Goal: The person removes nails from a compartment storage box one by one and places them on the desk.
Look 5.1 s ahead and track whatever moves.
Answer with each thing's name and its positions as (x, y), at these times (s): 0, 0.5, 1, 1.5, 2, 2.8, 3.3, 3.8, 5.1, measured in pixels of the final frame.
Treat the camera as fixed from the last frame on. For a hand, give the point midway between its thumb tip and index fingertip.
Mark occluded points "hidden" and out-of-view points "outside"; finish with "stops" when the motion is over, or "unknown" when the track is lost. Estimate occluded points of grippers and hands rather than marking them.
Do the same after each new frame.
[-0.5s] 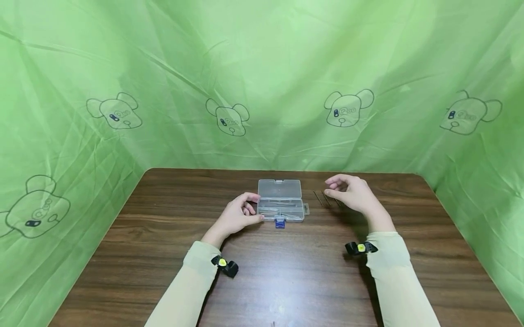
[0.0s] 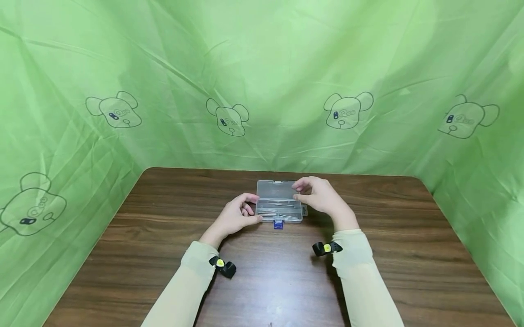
thin metal nail: hidden hidden hidden hidden hidden (282, 206) (281, 206) (282, 201) (342, 180)
right hand: (294, 194) (285, 204) (285, 206) (283, 208) (283, 209) (284, 210) (285, 209) (285, 204) (345, 184)

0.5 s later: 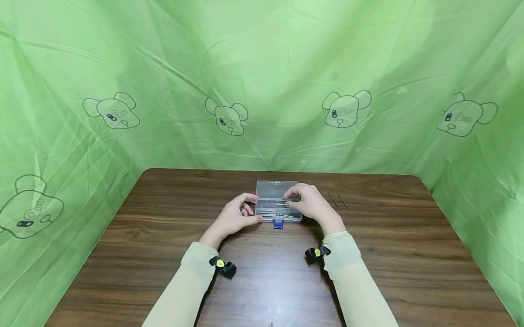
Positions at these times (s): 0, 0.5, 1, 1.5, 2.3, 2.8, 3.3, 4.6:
thin metal nail: hidden hidden hidden hidden (281, 205) (280, 204) (281, 200) (341, 178)
right hand: (284, 202) (285, 204) (282, 206) (283, 207) (283, 208) (284, 208) (284, 202) (344, 182)

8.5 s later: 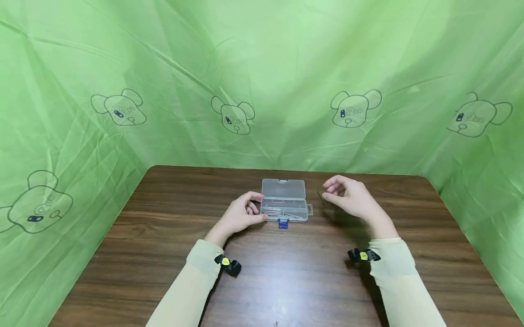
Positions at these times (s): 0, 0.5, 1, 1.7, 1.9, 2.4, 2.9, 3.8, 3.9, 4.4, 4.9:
thin metal nail: hidden hidden hidden hidden hidden hidden (274, 207) (274, 205) (274, 205) (282, 196) (311, 176)
right hand: (325, 191) (283, 197) (273, 203) (274, 207) (274, 207) (274, 208) (274, 208) (276, 209) (276, 209) (284, 198) (314, 180)

